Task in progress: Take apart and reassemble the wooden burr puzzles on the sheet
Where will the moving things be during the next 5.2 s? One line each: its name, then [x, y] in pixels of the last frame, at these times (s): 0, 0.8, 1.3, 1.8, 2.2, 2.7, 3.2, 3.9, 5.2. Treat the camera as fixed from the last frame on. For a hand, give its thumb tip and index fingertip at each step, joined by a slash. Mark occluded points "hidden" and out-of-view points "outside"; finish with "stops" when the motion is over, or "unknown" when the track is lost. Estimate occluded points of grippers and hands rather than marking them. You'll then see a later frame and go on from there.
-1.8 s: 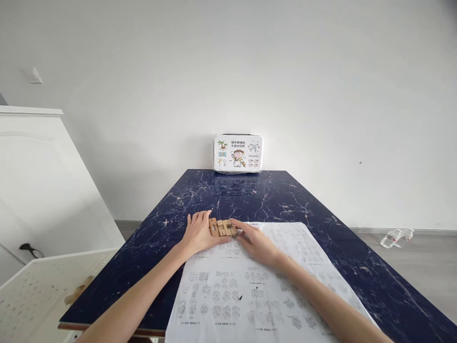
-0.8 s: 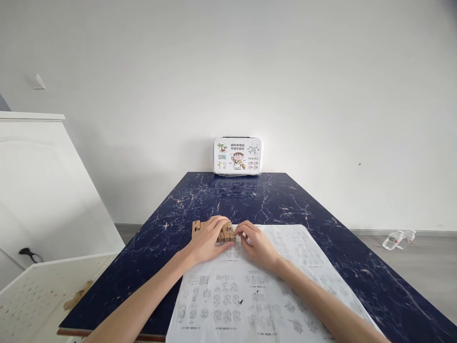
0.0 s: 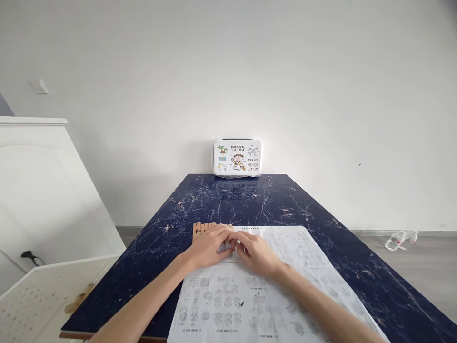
flat wooden slat with center slot: hidden hidden hidden hidden hidden [212, 232] [212, 232] [209, 223] [208, 224]
left hand: [233, 249]/[238, 241] [232, 249]/[239, 240] [232, 249]/[239, 241] [233, 248]/[238, 241] [233, 248]/[234, 229] [225, 246]/[221, 221] [216, 247]/[215, 218] [213, 233]/[208, 215] [215, 233]/[209, 215]
right hand: [241, 246]/[229, 243] [241, 247]/[231, 247] [241, 247]/[232, 249] [242, 248]/[232, 250] [242, 247]/[232, 250] [241, 247]/[232, 249] [242, 248]/[232, 251] stops

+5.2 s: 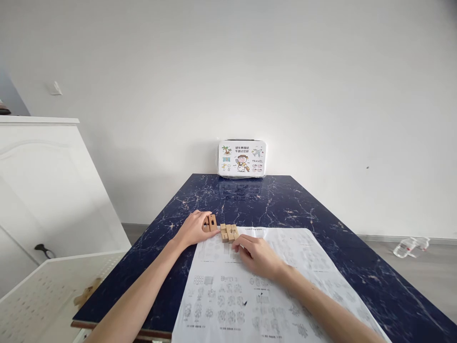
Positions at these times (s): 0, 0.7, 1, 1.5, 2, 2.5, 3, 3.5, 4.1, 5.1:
flat wooden slat with center slot: [212, 223] [213, 222] [211, 222] [209, 226] [210, 231] [204, 230] [207, 229] [207, 222] [217, 221] [246, 242]
left hand: [219, 232]/[213, 214] [220, 232]/[214, 213] [220, 231]/[214, 214] [219, 231]/[209, 221] [214, 218]/[203, 225] [202, 209]/[199, 226] [206, 211]/[198, 230] [206, 211]/[197, 228] [212, 211]/[206, 229] [241, 239]/[239, 242]
right hand: [244, 249]/[236, 252] [244, 249]/[236, 253] [244, 249]/[236, 253] [244, 250]/[236, 254] [244, 249]/[236, 253] [244, 250]/[236, 253] [243, 249]/[235, 253] [244, 249]/[236, 253] [244, 250]/[235, 253] [231, 269]/[233, 268]

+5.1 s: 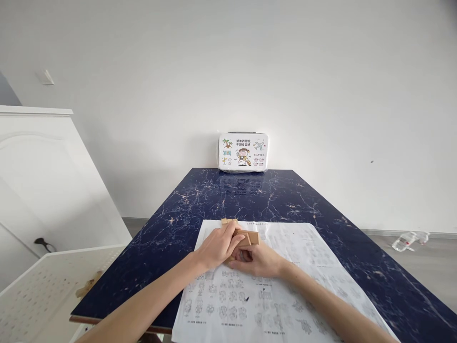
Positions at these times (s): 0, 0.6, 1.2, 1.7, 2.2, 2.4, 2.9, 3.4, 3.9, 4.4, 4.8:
flat wooden slat with center slot: [247, 237] [229, 212] [252, 248] [244, 223] [229, 207] [228, 206] [227, 207] [231, 210] [232, 211] [232, 212] [234, 215]
flat notched wooden slat: hidden [236, 232] [259, 215] [254, 211] [239, 212] [240, 213] [239, 216] [242, 219] [242, 220] stops
left hand: [242, 234]/[240, 237] [222, 210]/[223, 225] [250, 243]/[244, 249] [239, 222]/[246, 226] [228, 211]/[231, 206] [229, 214]/[229, 207] [226, 217]/[227, 209] [230, 221]/[232, 210] [232, 219]/[234, 210] [233, 222]/[235, 211] [235, 225]/[238, 214]
right hand: [231, 264]/[233, 263] [247, 224]/[250, 235] [267, 210]/[271, 221] [264, 209]/[266, 222] [251, 216]/[250, 220] [249, 218]/[246, 222] [247, 221]/[244, 227] [245, 223]/[243, 229] [246, 223]/[243, 230] [245, 224]/[244, 232] [246, 225]/[244, 234]

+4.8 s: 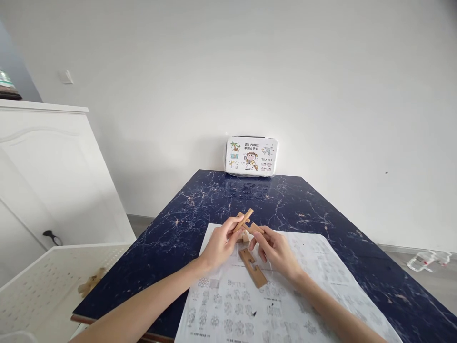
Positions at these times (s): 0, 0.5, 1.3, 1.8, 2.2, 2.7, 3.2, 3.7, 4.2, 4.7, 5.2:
flat wooden slat with center slot: [243, 219] [245, 221] [245, 224] [244, 222] [243, 221] [246, 223] [252, 226] [250, 225] [240, 215] [238, 215] [245, 221]
flat notched wooden slat: [253, 229] [254, 231] [254, 233] [255, 231] [255, 230] [253, 228] [245, 220] [245, 219] [239, 214] [237, 213] [243, 216]
flat notched wooden slat: [253, 268] [253, 268] [253, 268] [253, 268] [253, 268] [253, 268] [253, 268] [253, 268] [258, 271] [254, 260] [260, 230]
left hand: [244, 230]/[247, 219] [245, 230]/[249, 219] [247, 231]/[250, 222] [246, 231]/[249, 214] [246, 232]/[245, 211] [249, 237]/[253, 215] [251, 237]/[257, 219] [249, 235]/[254, 221] [243, 223]/[245, 214] [247, 223]/[244, 216] [255, 235]/[252, 220]
right hand: [256, 231]/[253, 240] [256, 232]/[258, 246] [255, 234]/[257, 246] [255, 233]/[254, 243] [256, 231]/[254, 242] [255, 232]/[256, 244] [254, 232]/[253, 241] [252, 231]/[252, 241] [245, 248]/[256, 252] [247, 262]/[260, 262] [266, 223]/[265, 235]

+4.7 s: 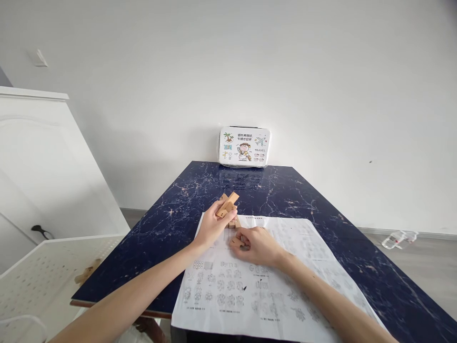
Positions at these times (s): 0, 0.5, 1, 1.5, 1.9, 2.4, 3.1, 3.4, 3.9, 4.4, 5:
flat wooden slat with center slot: [228, 204] [235, 209] [239, 212] [235, 214] [234, 215] [231, 215] [234, 220] [234, 222] [237, 219] [262, 200] [286, 211]
flat notched wooden slat: [227, 202] [232, 204] [238, 209] [238, 209] [239, 210] [239, 214] [239, 217] [240, 219] [243, 219] [258, 201] [286, 211]
flat notched wooden slat: [243, 244] [247, 216] [253, 204] [249, 206] [246, 210] [244, 214] [245, 218] [245, 219] [247, 217] [258, 202] [286, 211]
left hand: [236, 211]/[233, 205] [244, 221]/[241, 208] [247, 227]/[245, 211] [247, 227]/[246, 211] [247, 226]/[245, 211] [247, 231]/[234, 203] [248, 239]/[240, 201] [248, 238]/[240, 203] [244, 225]/[241, 203] [237, 214]/[233, 206] [237, 217]/[233, 211]
right hand: [237, 247]/[249, 246] [254, 210]/[253, 221] [259, 205]/[258, 215] [259, 206]/[253, 209] [254, 210]/[249, 213] [246, 217]/[240, 220] [247, 219]/[242, 223] [248, 219]/[243, 223] [249, 215]/[246, 223] [262, 206]/[258, 206] [264, 206]/[266, 212]

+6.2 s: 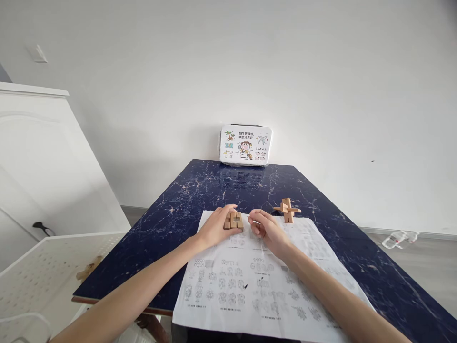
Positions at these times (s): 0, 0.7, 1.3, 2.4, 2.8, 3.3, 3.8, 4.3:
notched wooden block: [228, 220] [229, 224] [228, 213] [228, 210] [233, 213] [235, 217] stops
left hand: [243, 231]/[238, 207] [237, 240]/[236, 218] [233, 227]/[234, 204] [235, 222]/[232, 200] [241, 231]/[235, 210] [239, 231]/[237, 216] [243, 231]/[237, 214] [248, 235]/[238, 216]
right hand: [250, 213]/[253, 219] [248, 223]/[247, 215] [242, 231]/[241, 217] [238, 227]/[244, 207] [237, 226]/[245, 211] [234, 226]/[246, 213] [234, 227]/[246, 214] [244, 216]/[240, 215]

